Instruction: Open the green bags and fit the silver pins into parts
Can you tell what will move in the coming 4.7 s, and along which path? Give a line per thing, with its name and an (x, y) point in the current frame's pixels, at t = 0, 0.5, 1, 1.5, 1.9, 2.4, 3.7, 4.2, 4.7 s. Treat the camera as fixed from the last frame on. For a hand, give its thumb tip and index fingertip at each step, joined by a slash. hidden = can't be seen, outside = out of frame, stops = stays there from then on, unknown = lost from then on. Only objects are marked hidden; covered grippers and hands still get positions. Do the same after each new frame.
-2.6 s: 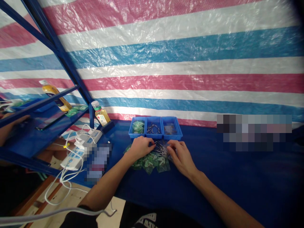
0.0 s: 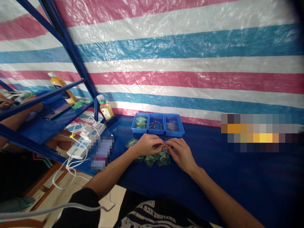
silver pin: (164, 144) (164, 143) (164, 142) (162, 138) (153, 129) hidden hidden hidden hidden
left hand: (162, 146)/(163, 146) (162, 146)/(162, 147) (163, 145)/(163, 146) (161, 140)/(160, 139) (153, 130)/(152, 129) (154, 139)/(153, 139) (165, 145)/(163, 146) (164, 144)/(164, 145) (163, 144)/(164, 143)
right hand: (167, 146)/(164, 146) (167, 146)/(164, 145) (169, 144)/(167, 146) stops

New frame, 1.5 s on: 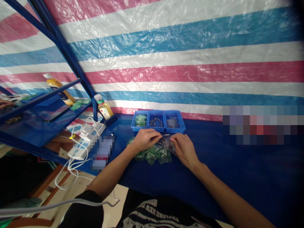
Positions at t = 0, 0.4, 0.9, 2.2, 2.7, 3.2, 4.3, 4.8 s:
silver pin: (162, 136) (153, 127) hidden hidden hidden hidden hidden hidden
left hand: (161, 138)/(161, 138) (153, 129)/(152, 127) (154, 137)/(154, 137) (165, 143)/(164, 144) (165, 142)/(165, 143) (164, 142)/(165, 141) (158, 140)/(158, 140) (158, 138)/(159, 138)

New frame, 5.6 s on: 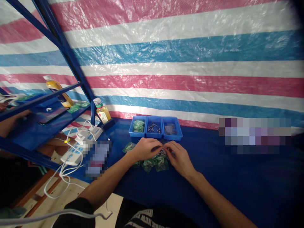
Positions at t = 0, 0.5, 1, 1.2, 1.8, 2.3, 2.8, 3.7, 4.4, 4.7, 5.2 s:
silver pin: (162, 146) (163, 146) (163, 147) (163, 147) (162, 145) (149, 127) (151, 130) hidden hidden hidden hidden
silver pin: hidden hidden hidden hidden hidden hidden hidden (149, 142) (163, 147) stops
left hand: (161, 148)/(162, 148) (162, 149)/(162, 149) (161, 149)/(162, 149) (161, 149)/(162, 149) (161, 146)/(162, 146) (147, 129)/(148, 128) (149, 132)/(149, 128) (147, 142)/(147, 141) (162, 150)/(162, 148) stops

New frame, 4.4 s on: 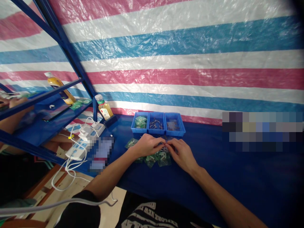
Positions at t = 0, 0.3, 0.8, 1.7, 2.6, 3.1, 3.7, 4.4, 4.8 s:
left hand: (164, 146)/(164, 144) (164, 145)/(164, 142) (164, 146)/(164, 144) (164, 146)/(164, 145) (164, 146)/(164, 145) (163, 145)/(163, 145) (164, 145)/(163, 145) (158, 145)/(158, 144) (156, 145)/(157, 145)
right hand: (167, 146)/(167, 148) (168, 145)/(167, 147) (168, 145)/(167, 146) (168, 146)/(166, 147) (168, 146)/(167, 147) (169, 145)/(168, 144) stops

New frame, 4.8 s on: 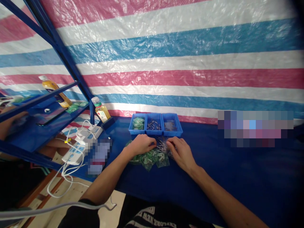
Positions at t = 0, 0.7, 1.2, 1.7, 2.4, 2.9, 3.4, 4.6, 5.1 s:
silver pin: (156, 144) (160, 142) (163, 144) (163, 144) (163, 144) (163, 144) (162, 143) (157, 126) hidden
left hand: (154, 146)/(155, 146) (158, 144)/(158, 143) (161, 146)/(160, 148) (161, 146)/(160, 148) (161, 146)/(161, 148) (161, 146)/(161, 147) (161, 146)/(161, 147) (156, 128)/(156, 129) (148, 141)/(146, 140)
right hand: (168, 143)/(167, 146) (165, 145)/(163, 145) (165, 146)/(163, 144) (165, 146)/(164, 148) (167, 146)/(164, 148) (167, 146)/(165, 148) (167, 145)/(165, 148) (174, 139)/(171, 139) (172, 140)/(170, 141)

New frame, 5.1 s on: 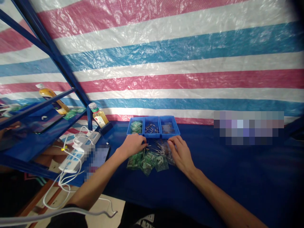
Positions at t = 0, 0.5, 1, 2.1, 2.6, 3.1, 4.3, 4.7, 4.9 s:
silver pin: hidden hidden (151, 143) (162, 147) stops
left hand: (146, 145)/(145, 144) (149, 144)/(146, 145) (149, 141)/(148, 141) (161, 150)/(162, 150) (160, 149)/(160, 149) stops
right hand: (170, 143)/(168, 144) (169, 143)/(167, 145) (167, 144)/(166, 147) (165, 148)/(163, 149) stops

